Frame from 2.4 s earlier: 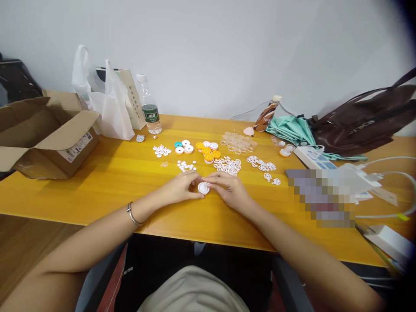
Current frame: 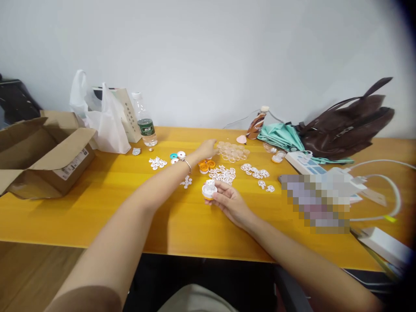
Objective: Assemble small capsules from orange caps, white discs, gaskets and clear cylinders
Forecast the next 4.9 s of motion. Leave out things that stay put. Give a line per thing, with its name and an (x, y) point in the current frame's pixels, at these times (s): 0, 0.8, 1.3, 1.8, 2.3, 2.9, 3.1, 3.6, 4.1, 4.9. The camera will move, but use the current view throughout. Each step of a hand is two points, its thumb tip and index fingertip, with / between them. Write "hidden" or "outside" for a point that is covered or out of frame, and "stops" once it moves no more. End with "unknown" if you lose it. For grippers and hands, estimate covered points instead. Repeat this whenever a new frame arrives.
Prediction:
orange cap with white insert: (209, 191) (207, 189) (206, 192) (205, 192) (206, 193) (205, 192) (205, 193) (204, 193) (203, 197) (202, 198)
clear plastic cylinder: hidden (195, 172) (203, 183) (204, 184) (203, 185) (203, 185) (203, 185) (203, 185) (203, 187) (202, 190)
left hand: (219, 149)/(217, 143) (197, 179)/(198, 167) (203, 187)/(205, 176) (203, 186)/(207, 176) (204, 189)/(203, 177) (202, 186)/(204, 176) (202, 186)/(205, 177) (204, 187)/(204, 179) (200, 186)/(206, 177) (201, 189)/(204, 178)
right hand: (211, 194)/(208, 185) (207, 195)/(205, 184) (205, 197)/(203, 186) (205, 197)/(202, 186) (203, 197)/(203, 187) (204, 195)/(202, 187) (204, 196)/(201, 189) (203, 196)/(202, 191) (207, 195)/(201, 195) (204, 199)/(199, 195)

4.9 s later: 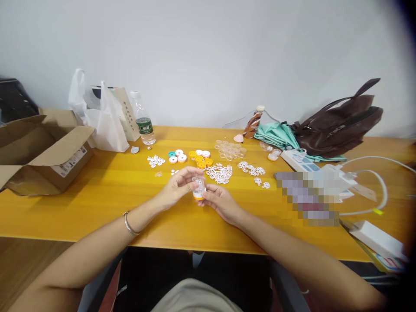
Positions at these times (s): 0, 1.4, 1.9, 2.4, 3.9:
left hand: (198, 184)/(201, 174) (198, 183)/(201, 165) (198, 183)/(204, 169) (198, 183)/(202, 171) (201, 188)/(207, 179)

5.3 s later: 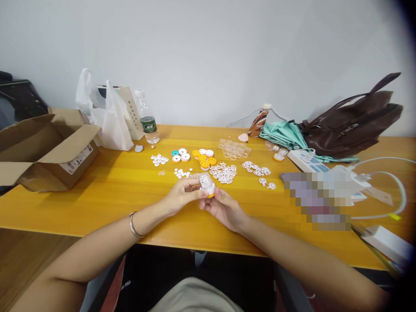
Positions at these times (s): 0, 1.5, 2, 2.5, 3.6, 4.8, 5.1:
orange cap with white insert: (209, 190) (289, 157) (289, 157) (282, 161) stops
clear plastic cylinder: (205, 180) (286, 155) (286, 155) (282, 157) stops
left hand: (208, 192)/(210, 194) (207, 218)/(209, 188) (208, 219)/(209, 188) (198, 222)/(204, 195) (151, 155)/(154, 152) (187, 168)/(187, 163) (179, 159)/(177, 155)
right hand: (215, 187)/(204, 195) (281, 155)/(288, 156) (276, 155)/(288, 148) (224, 221)/(217, 199) stops

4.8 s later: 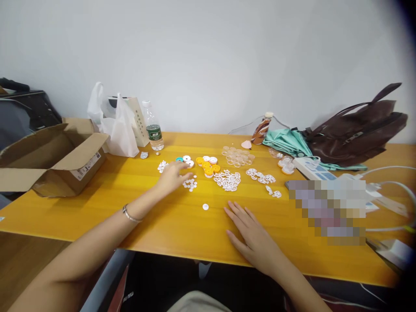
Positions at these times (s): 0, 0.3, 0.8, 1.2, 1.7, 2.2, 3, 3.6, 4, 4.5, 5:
large white round disc: (180, 165) (180, 165) (181, 165) (186, 167) (206, 206) stops
left hand: (191, 175)/(191, 171) (183, 167)/(181, 163) (182, 167)/(181, 163) (188, 173)/(188, 166) (206, 213)/(211, 203) (205, 210)/(208, 200) (164, 176)/(165, 178) (168, 176)/(169, 177) (203, 199)/(204, 201) (204, 200)/(205, 202) (206, 202)/(208, 205)
right hand: (229, 231)/(223, 209) (229, 232)/(223, 209) (228, 231)/(224, 209) (229, 231)/(223, 209) (229, 231)/(223, 210) (209, 210)/(206, 200) stops

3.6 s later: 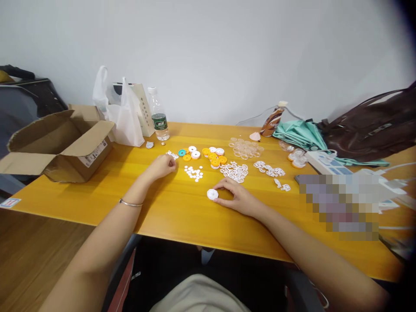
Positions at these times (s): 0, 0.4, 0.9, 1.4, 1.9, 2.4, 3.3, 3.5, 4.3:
left hand: (174, 166)/(174, 167) (209, 189)/(210, 191) (211, 191)/(212, 193) (213, 192)/(215, 195) (213, 192)/(212, 195) (209, 195)/(211, 192) (207, 202)/(215, 200) (206, 204)/(213, 201) (207, 206)/(212, 203)
right hand: (216, 199)/(214, 192) (214, 200)/(211, 192) (213, 199)/(210, 192) (214, 199)/(211, 192) (214, 200)/(210, 193) (214, 200)/(212, 193) (215, 203)/(213, 197) (216, 204)/(213, 198) (216, 203)/(213, 201)

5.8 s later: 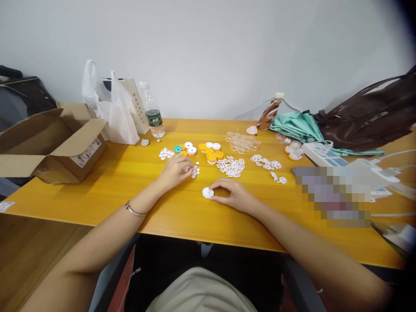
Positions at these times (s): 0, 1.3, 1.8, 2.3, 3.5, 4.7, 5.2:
tiny white plastic piece: (192, 169) (207, 191) (206, 191) (206, 191) (205, 193) stops
left hand: (194, 170)/(196, 171) (208, 193)/(205, 193) (202, 197)/(207, 197) (202, 202)/(208, 201) (196, 160)/(200, 163) (207, 203)/(207, 191) (207, 202)/(208, 192)

